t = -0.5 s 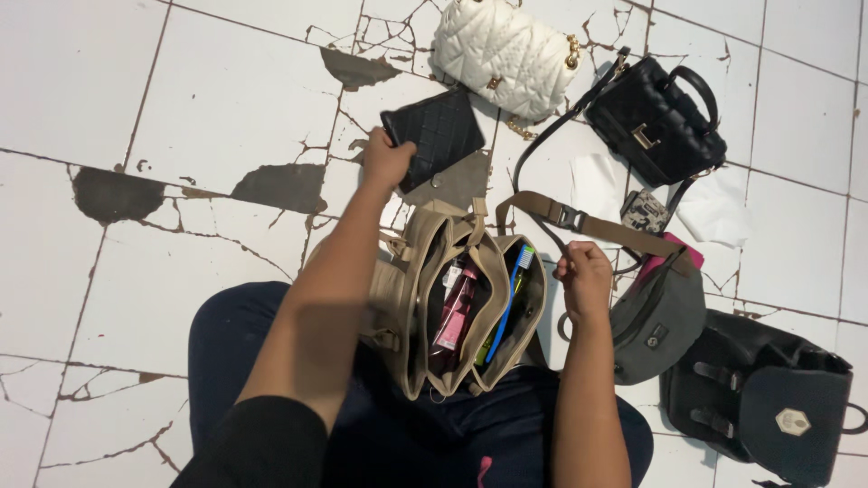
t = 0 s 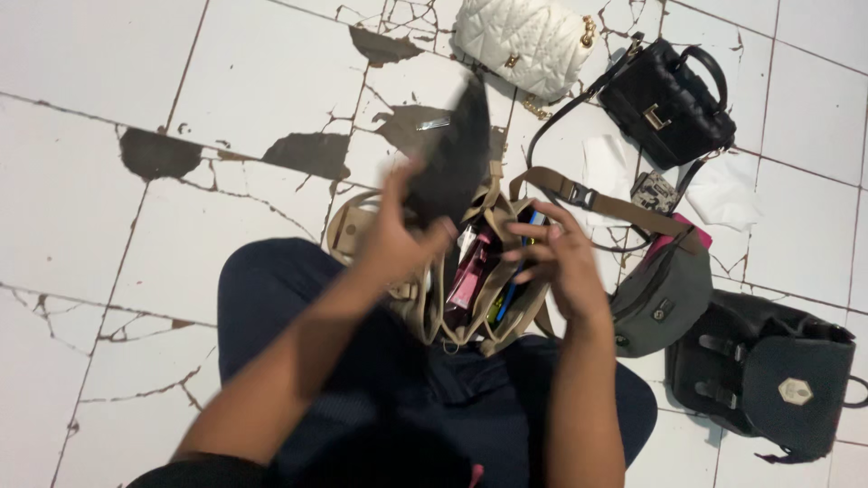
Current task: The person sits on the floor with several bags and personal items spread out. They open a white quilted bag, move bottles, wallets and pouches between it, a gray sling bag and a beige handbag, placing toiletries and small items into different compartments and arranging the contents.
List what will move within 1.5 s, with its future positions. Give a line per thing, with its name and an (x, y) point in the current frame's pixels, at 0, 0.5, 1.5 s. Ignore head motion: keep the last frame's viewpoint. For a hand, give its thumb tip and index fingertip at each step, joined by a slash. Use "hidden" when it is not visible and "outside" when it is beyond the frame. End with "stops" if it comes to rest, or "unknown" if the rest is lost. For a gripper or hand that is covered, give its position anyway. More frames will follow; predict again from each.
black wallet: (452, 160) (476, 279) (454, 276)
left hand: (441, 233)/(412, 175) (463, 243)/(441, 197) (475, 196)/(458, 151)
right hand: (553, 231)/(538, 213) (479, 287)/(496, 264) (470, 231)/(495, 218)

